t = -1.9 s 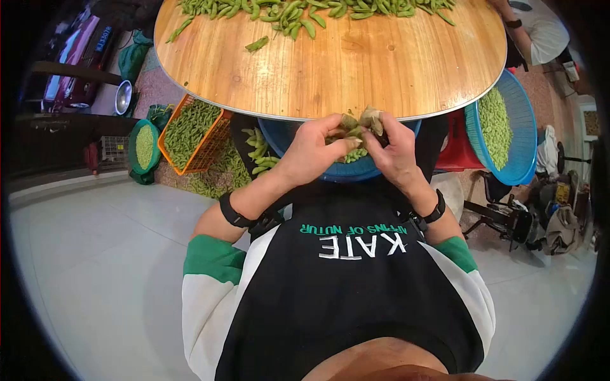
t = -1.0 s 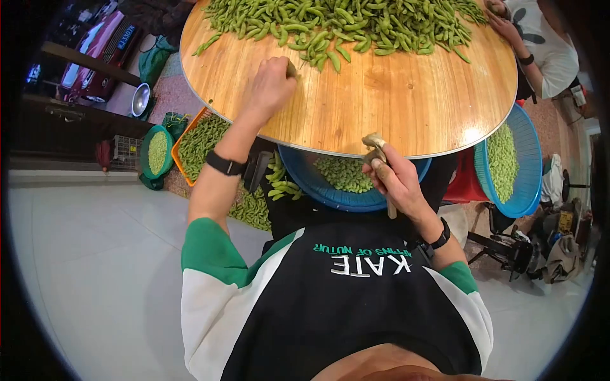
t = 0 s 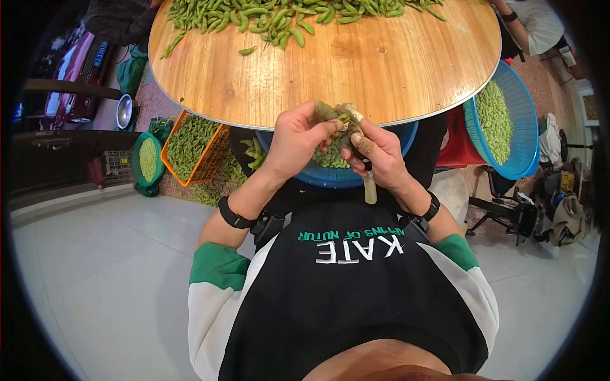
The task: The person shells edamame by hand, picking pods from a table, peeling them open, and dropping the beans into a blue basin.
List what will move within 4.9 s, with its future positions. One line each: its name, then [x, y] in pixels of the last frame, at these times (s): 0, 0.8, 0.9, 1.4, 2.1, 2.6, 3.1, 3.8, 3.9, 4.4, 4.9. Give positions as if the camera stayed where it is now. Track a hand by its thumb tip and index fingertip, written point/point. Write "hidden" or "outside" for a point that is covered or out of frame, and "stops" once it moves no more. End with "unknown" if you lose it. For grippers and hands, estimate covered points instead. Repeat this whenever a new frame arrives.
small knife with cream handle: [368, 175] [364, 144] [366, 147] [366, 141] [366, 167] [374, 166] [369, 140] [360, 155] [357, 154] [376, 159] [376, 167]
green edamame pod: [343, 120] [312, 126] [263, 148] hidden hidden hidden hidden hidden hidden hidden hidden
green edamame pod: [247, 51] [247, 51] [247, 51] [244, 50] [338, 108] [342, 116] [355, 118] hidden hidden hidden hidden
green edamame pod: hidden hidden hidden hidden hidden hidden hidden hidden [268, 17] [302, 29] [353, 97]
left hand: [336, 124]/[336, 123] [308, 129]/[306, 128] [264, 136]/[259, 134] [246, 51]/[239, 47] [331, 116]/[334, 114] [331, 115]/[337, 111] [346, 115]/[348, 121] [253, 45]/[248, 46] [269, 22]/[266, 22] [307, 37]/[307, 30] [348, 111]/[345, 105]
right hand: [355, 137]/[339, 119] [351, 143]/[351, 124] [347, 153]/[350, 140] [352, 144]/[346, 127] [352, 124]/[335, 118] [354, 131]/[338, 110] [354, 132]/[353, 104] [350, 158]/[355, 148] [346, 161]/[349, 149] [368, 120]/[353, 100] [372, 115]/[350, 96]

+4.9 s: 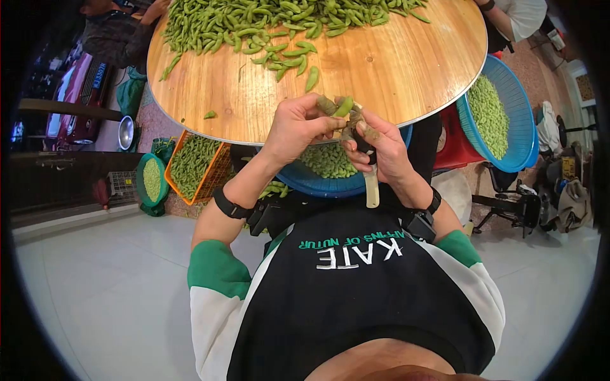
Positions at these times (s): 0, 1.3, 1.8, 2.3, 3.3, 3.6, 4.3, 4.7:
small knife with cream handle: [371, 173] [376, 175] [365, 139] [367, 145] [383, 169] [375, 167] [380, 181] [373, 182]
green edamame pod: [343, 108] [350, 118] [348, 136] [352, 151] hidden hidden hidden hidden
green edamame pod: [312, 79] [312, 79] [312, 79] [312, 79] [324, 80] [349, 107] [353, 122] [346, 117]
left hand: [340, 122]/[337, 117] [336, 123]/[345, 129] [339, 145]/[336, 146] [340, 165]/[347, 144] [315, 80]/[309, 78] [342, 116]/[342, 118] [340, 129]/[345, 127] [336, 128]/[331, 128]
right hand: [362, 124]/[340, 108] [364, 130]/[346, 117] [354, 138]/[358, 124] [364, 145]/[366, 133] [362, 138]/[355, 121] [364, 119]/[345, 110] [369, 132]/[347, 124] [363, 128]/[340, 115]

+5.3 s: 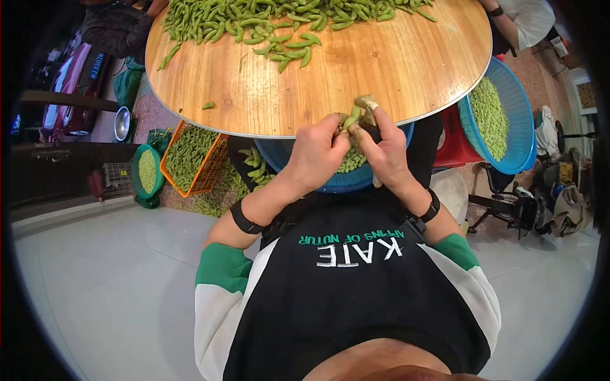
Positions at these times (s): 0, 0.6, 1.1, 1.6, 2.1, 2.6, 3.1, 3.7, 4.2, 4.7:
small knife with cream handle: [376, 164] [358, 154] [381, 167] [382, 164] [381, 165] [385, 175] [381, 177] [374, 137] [359, 156] [366, 155]
green edamame pod: hidden hidden [295, 38] [360, 94] [362, 100] [361, 107] [357, 108] [357, 125] [344, 142] [340, 148]
left hand: [343, 134]/[341, 134] [247, 173]/[251, 161] [291, 42]/[294, 35] [351, 106]/[352, 103] [351, 109]/[352, 103] [353, 121]/[356, 112] [350, 117]/[348, 117] [350, 137]/[342, 137] [339, 147]/[338, 145] [329, 156]/[330, 149]
right hand: [355, 128]/[358, 108] [347, 148]/[350, 140] [366, 131]/[352, 110] [376, 114]/[356, 93] [374, 116]/[358, 101] [380, 118]/[358, 106] [374, 123]/[354, 109] [359, 130]/[363, 110] [354, 152]/[357, 145] [355, 150]/[354, 138]

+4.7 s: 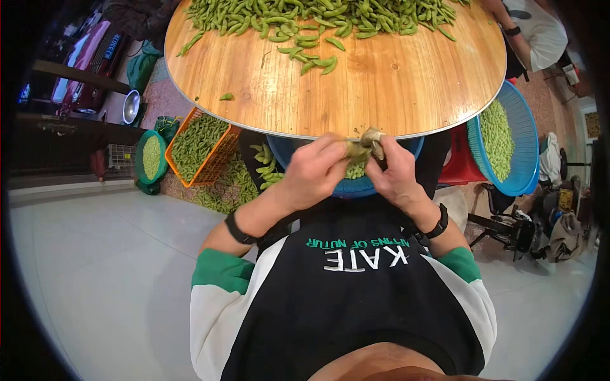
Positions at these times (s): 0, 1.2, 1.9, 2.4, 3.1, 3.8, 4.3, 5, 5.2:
small knife with cream handle: [379, 162] [386, 177] [383, 154] [389, 154] [396, 158] [376, 173] [379, 178] [382, 185] [379, 186]
green edamame pod: [324, 62] [364, 116] [370, 131] hidden hidden hidden hidden hidden hidden
green edamame pod: [307, 67] [307, 67] [307, 67] [307, 67] [307, 67] [356, 106] [360, 117] [362, 129] [360, 123]
left hand: [345, 159]/[347, 153] [358, 121]/[360, 122] [362, 128]/[363, 132] [339, 176]/[336, 174] [258, 175]/[255, 166] [347, 112]/[353, 112] [348, 125]/[353, 129] [350, 130]/[356, 141] [349, 135]/[347, 130]
right hand: [369, 157]/[370, 145] [377, 133]/[361, 119] [366, 149]/[363, 128] [374, 148]/[372, 138] [378, 141]/[374, 131] [372, 122]/[354, 107] [375, 133]/[356, 124] [376, 137]/[354, 131] [375, 133]/[355, 123]

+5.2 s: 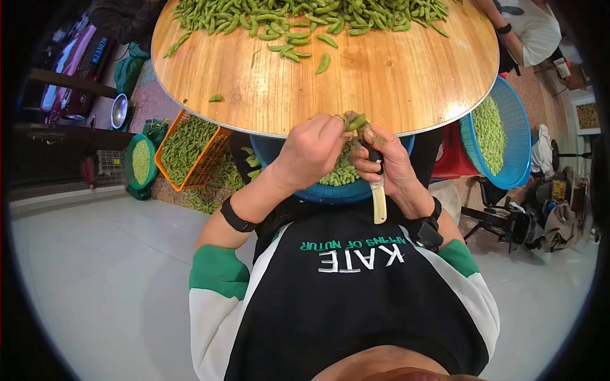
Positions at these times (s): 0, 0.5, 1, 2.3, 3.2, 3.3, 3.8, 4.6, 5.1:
small knife with cream handle: [377, 187] [378, 169] [362, 157] [380, 175] [384, 187] [383, 188] [379, 166] [362, 169] [379, 148]
green edamame pod: [356, 122] [360, 121] [347, 148] hidden hidden hidden hidden hidden hidden
green edamame pod: [324, 64] [324, 64] [324, 64] [360, 107] [363, 116] [362, 116] [361, 121] hidden hidden
left hand: [345, 136]/[343, 130] [346, 131]/[342, 132] [343, 163]/[336, 161] [355, 114]/[356, 114] [350, 127]/[350, 122] [349, 126]/[348, 121] [350, 129]/[347, 132] [256, 159]/[255, 157] [299, 45]/[291, 37]
right hand: [373, 132]/[351, 122] [361, 136]/[358, 116] [352, 154]/[354, 141] [374, 126]/[357, 108] [381, 127]/[358, 111] [380, 130]/[356, 112] [364, 133]/[366, 113] [349, 171]/[349, 153] [364, 151]/[362, 133]

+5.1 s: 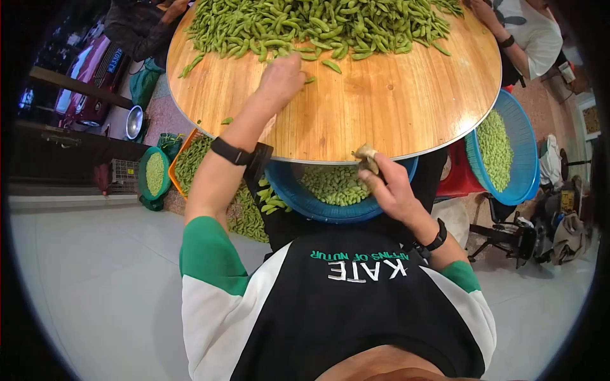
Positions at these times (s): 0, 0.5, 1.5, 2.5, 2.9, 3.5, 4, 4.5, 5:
small knife with cream handle: [377, 171] [378, 195] [380, 210] [378, 202] [376, 176] [380, 209] [378, 217] [375, 216] [375, 204]
green edamame pod: [301, 70] [357, 130] [356, 152] [361, 159] [356, 171] [340, 168] [348, 170] stops
left hand: [304, 71]/[297, 64] [346, 141]/[351, 133] [342, 154]/[349, 154] [354, 171]/[344, 173] [352, 189]/[342, 183] [336, 159]/[344, 153] [341, 172]/[347, 174] stops
right hand: [363, 175]/[362, 158] [371, 145]/[355, 134] [372, 163]/[353, 151] [369, 163]/[364, 155] [362, 171]/[365, 157] [359, 176]/[358, 174] [359, 181]/[346, 173] [359, 182]/[352, 182] [358, 177]/[354, 166]

